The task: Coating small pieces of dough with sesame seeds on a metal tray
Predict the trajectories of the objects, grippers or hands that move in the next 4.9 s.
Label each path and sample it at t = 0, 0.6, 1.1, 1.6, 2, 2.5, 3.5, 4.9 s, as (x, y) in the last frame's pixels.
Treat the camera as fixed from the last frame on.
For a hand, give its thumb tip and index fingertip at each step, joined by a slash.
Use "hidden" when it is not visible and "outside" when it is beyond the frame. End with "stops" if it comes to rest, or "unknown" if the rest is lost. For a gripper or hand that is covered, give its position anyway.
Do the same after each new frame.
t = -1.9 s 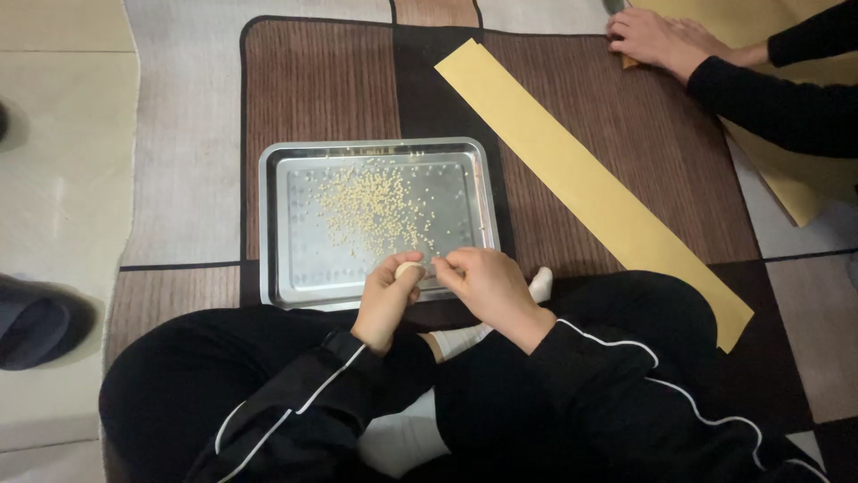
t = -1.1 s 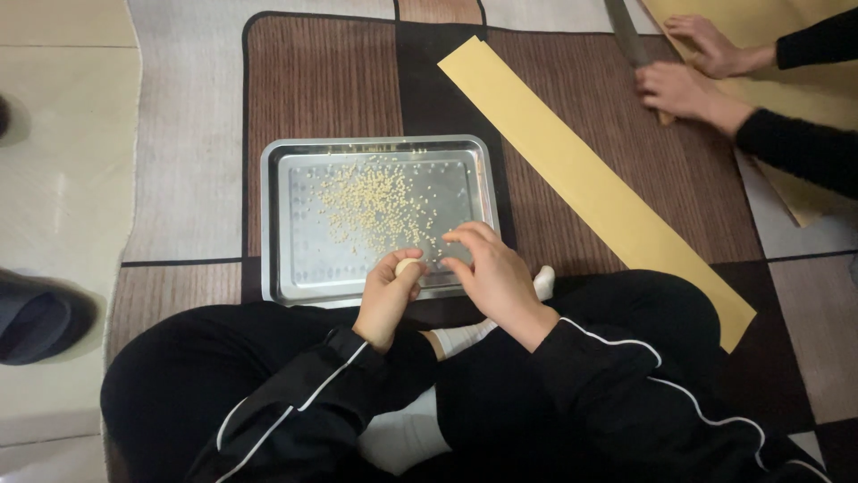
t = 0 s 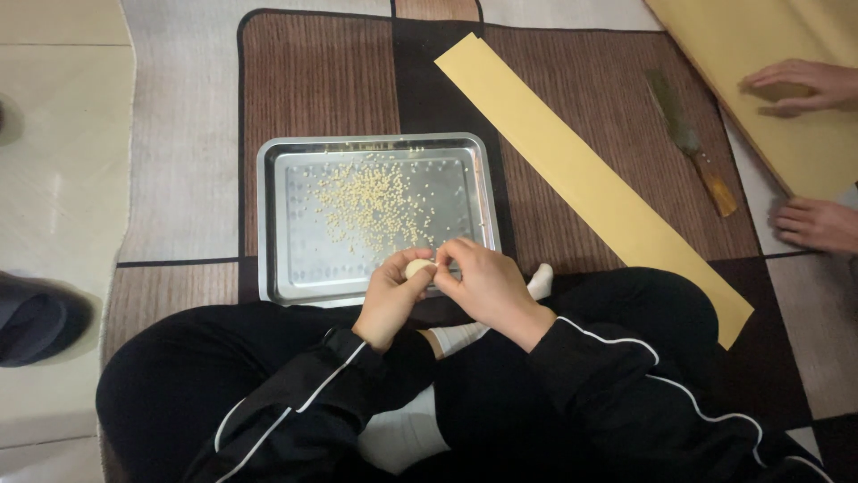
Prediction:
left hand: (431, 270)/(430, 256) (424, 270)/(423, 255) (419, 267)/(419, 253) (418, 268)/(417, 256) (419, 268)/(418, 253) (417, 260)/(416, 248) (429, 266)/(428, 252) (431, 268)/(430, 257)
right hand: (439, 268)/(446, 272) (439, 257)/(462, 277) (451, 254)/(442, 251) (452, 250)/(450, 257) (446, 253)/(447, 245) (438, 265)/(434, 244) (438, 265)/(446, 270) (441, 259)/(450, 269)

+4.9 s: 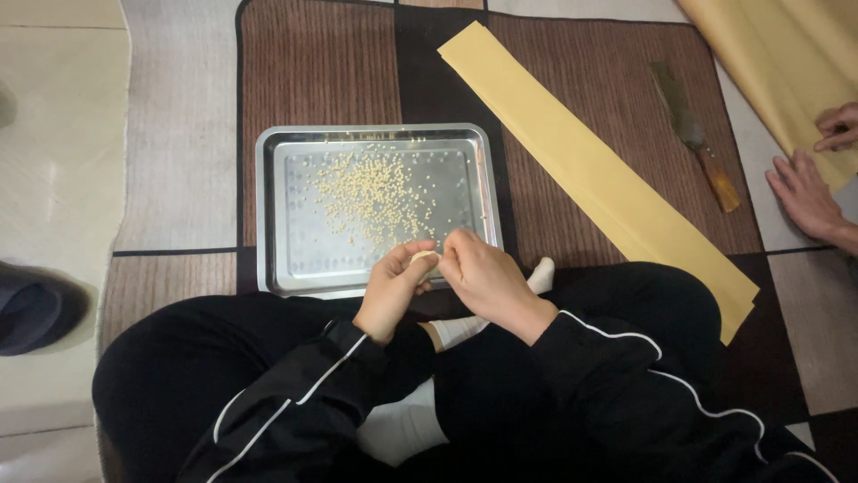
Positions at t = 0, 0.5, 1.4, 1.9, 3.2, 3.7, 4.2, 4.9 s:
right hand: (443, 253)/(453, 263) (448, 250)/(439, 243) (449, 243)/(456, 257) (440, 260)/(441, 258) (441, 257)/(440, 251) (442, 263)/(436, 262) (444, 254)/(457, 267) (440, 263)/(437, 260)

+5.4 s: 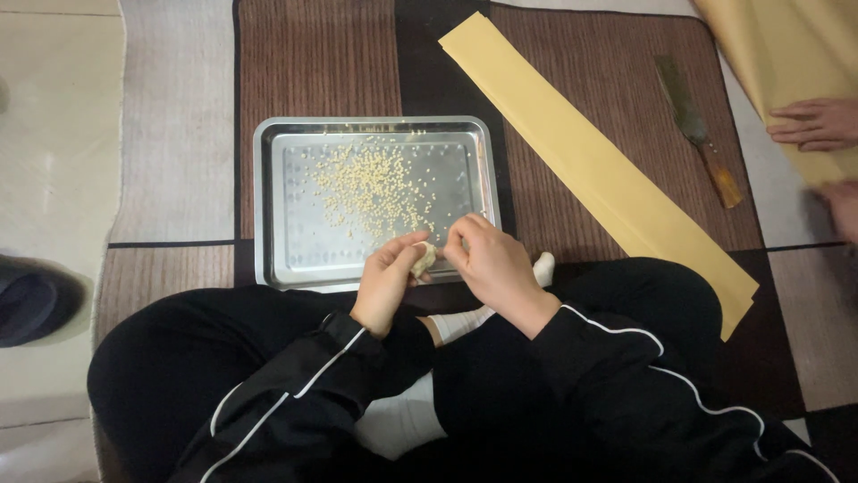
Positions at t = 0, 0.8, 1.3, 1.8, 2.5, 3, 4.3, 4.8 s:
left hand: (422, 249)/(426, 236) (417, 238)/(428, 235) (416, 237)/(423, 232) (408, 231)/(426, 237) (415, 234)/(429, 237) (420, 238)/(428, 236) (422, 243)/(426, 232) (430, 247)/(432, 231)
right hand: (447, 241)/(459, 256) (439, 251)/(434, 245) (455, 230)/(468, 246) (438, 247)/(437, 247) (452, 226)/(471, 252) (437, 252)/(434, 246) (435, 256)/(434, 252) (446, 239)/(449, 245)

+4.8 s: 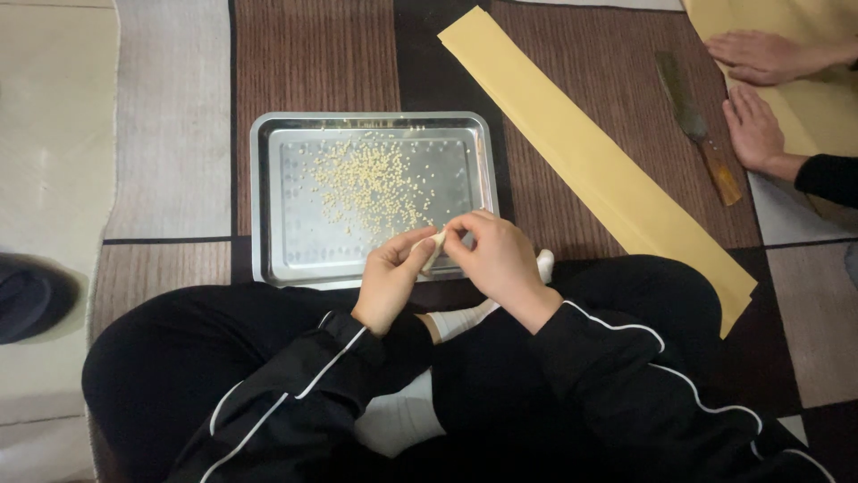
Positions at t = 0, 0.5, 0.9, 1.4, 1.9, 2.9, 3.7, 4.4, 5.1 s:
pale lump of dough: (430, 250) (429, 251) (417, 246) (422, 251) (399, 247) hidden (378, 265) (394, 262) (391, 259)
left hand: (432, 244)/(434, 229) (429, 245)/(432, 230) (427, 246)/(413, 220) (435, 253)/(433, 237) (423, 236)/(420, 239) (391, 297)/(383, 294) (401, 262)/(391, 257) (400, 264)/(401, 241) (390, 257)/(397, 239)
right hand: (448, 237)/(450, 243) (450, 232)/(455, 239) (447, 240)/(451, 239) (442, 251)/(444, 252) (444, 219)/(448, 220) (377, 224)/(396, 218) (449, 285)/(444, 271) (415, 270)/(412, 260) (436, 239)/(445, 254)

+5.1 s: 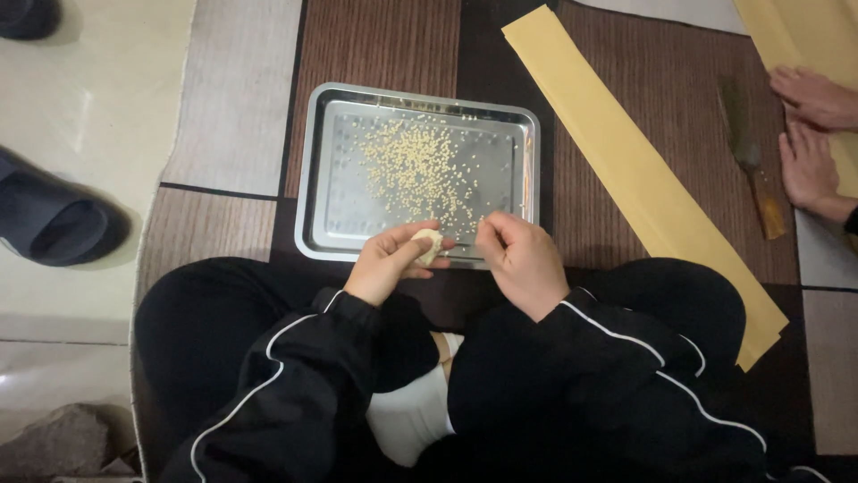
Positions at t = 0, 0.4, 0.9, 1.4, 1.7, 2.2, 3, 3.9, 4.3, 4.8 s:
pale lump of dough: (426, 246) (428, 255) (421, 271) (419, 273) (417, 270) (417, 258) (420, 260) (403, 248) stops
left hand: (426, 243)/(435, 225) (428, 255)/(441, 236) (436, 255)/(446, 249) (432, 255)/(442, 256) (430, 248)/(434, 258) (436, 253)/(442, 254) (445, 256)/(449, 261) (424, 233)/(432, 245) (432, 242)/(427, 227) (422, 241)/(403, 207)
right hand: (479, 230)/(486, 247) (458, 246)/(461, 242) (449, 265)/(441, 244) (463, 246)/(469, 256) (471, 239)/(467, 218) (452, 259)/(443, 246) (457, 255)/(461, 254) (474, 234)/(467, 228) (474, 233)/(481, 220) (464, 243)/(463, 243)

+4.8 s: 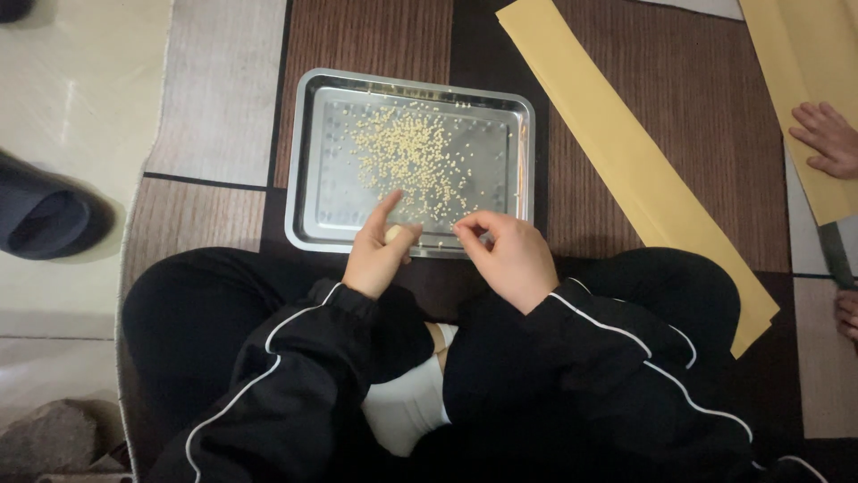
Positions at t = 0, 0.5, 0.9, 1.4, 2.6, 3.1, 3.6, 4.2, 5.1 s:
pale lump of dough: (394, 235) (390, 235) (433, 243) stops
left hand: (417, 232)/(398, 196) (410, 235)/(406, 207) (430, 244)/(436, 222) stops
right hand: (461, 235)/(460, 235) (458, 240)/(456, 239) (453, 248)/(450, 239) (479, 219)/(478, 228) (456, 243)/(448, 238) (459, 237)/(460, 241) (465, 214)/(483, 242) (450, 248)/(447, 240) (467, 219)/(469, 222)

